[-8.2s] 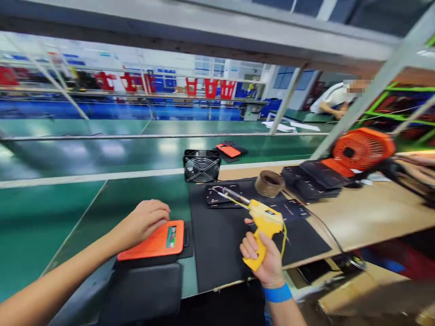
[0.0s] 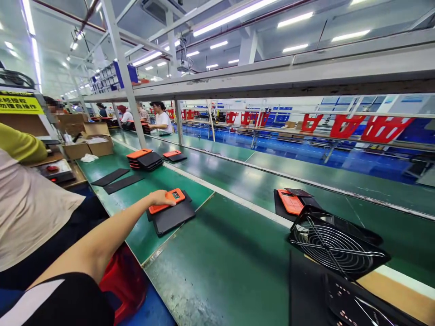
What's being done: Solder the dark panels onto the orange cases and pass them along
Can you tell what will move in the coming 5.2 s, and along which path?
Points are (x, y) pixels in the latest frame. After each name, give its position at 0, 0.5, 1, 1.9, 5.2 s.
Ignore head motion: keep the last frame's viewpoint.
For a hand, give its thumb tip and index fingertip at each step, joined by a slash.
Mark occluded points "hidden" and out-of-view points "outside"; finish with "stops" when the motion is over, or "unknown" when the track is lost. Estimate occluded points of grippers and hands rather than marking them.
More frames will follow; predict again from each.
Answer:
orange case with black flap: (170, 207) (241, 306) (255, 322) (247, 318) (250, 316)
dark panel with solder pads: (364, 306) (364, 306) (364, 306) outside outside
left hand: (177, 204)/(169, 200) (244, 319)/(256, 275) (281, 315)/(271, 318) outside (279, 323)/outside

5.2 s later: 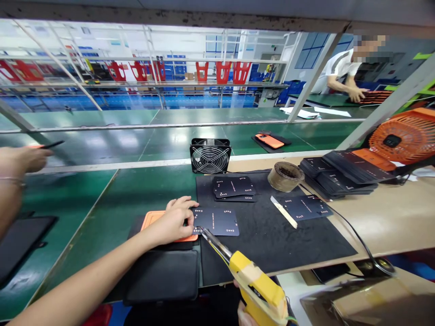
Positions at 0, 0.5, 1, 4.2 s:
yellow soldering gun: hidden hidden (289, 270) (272, 222)
orange case with black flap: (167, 243) (166, 242) (165, 243) (182, 142)
orange case with black flap: (17, 244) (17, 244) (17, 244) (152, 248)
left hand: (188, 228)/(188, 232) (190, 228)/(188, 234) (190, 227)/(189, 231) (172, 254)/(176, 218)

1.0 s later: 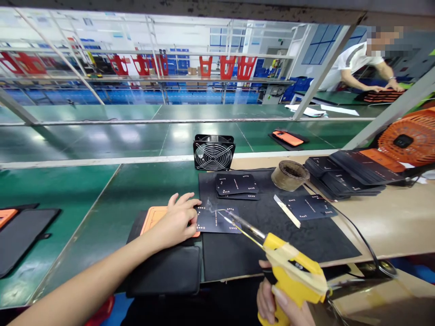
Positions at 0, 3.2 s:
yellow soldering gun: (292, 270) (275, 221)
orange case with black flap: (167, 239) (185, 138)
orange case with black flap: (18, 232) (154, 243)
left hand: (192, 223)/(191, 227) (174, 250)/(178, 214)
right hand: (281, 282)/(271, 259) (270, 229)/(260, 220)

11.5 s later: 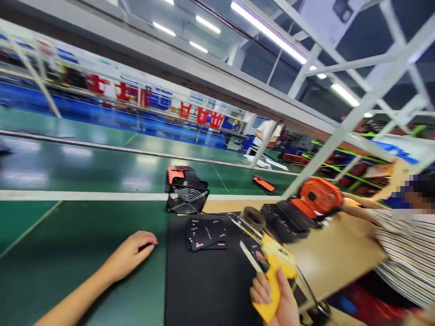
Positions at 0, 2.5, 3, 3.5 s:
yellow soldering gun: (276, 264) (259, 218) stops
bunch of dark panels: (295, 216) (291, 212) (290, 210) (307, 195)
right hand: (284, 265)/(267, 259) (290, 208)/(292, 205) (286, 207)/(288, 204) (298, 200)/(307, 180)

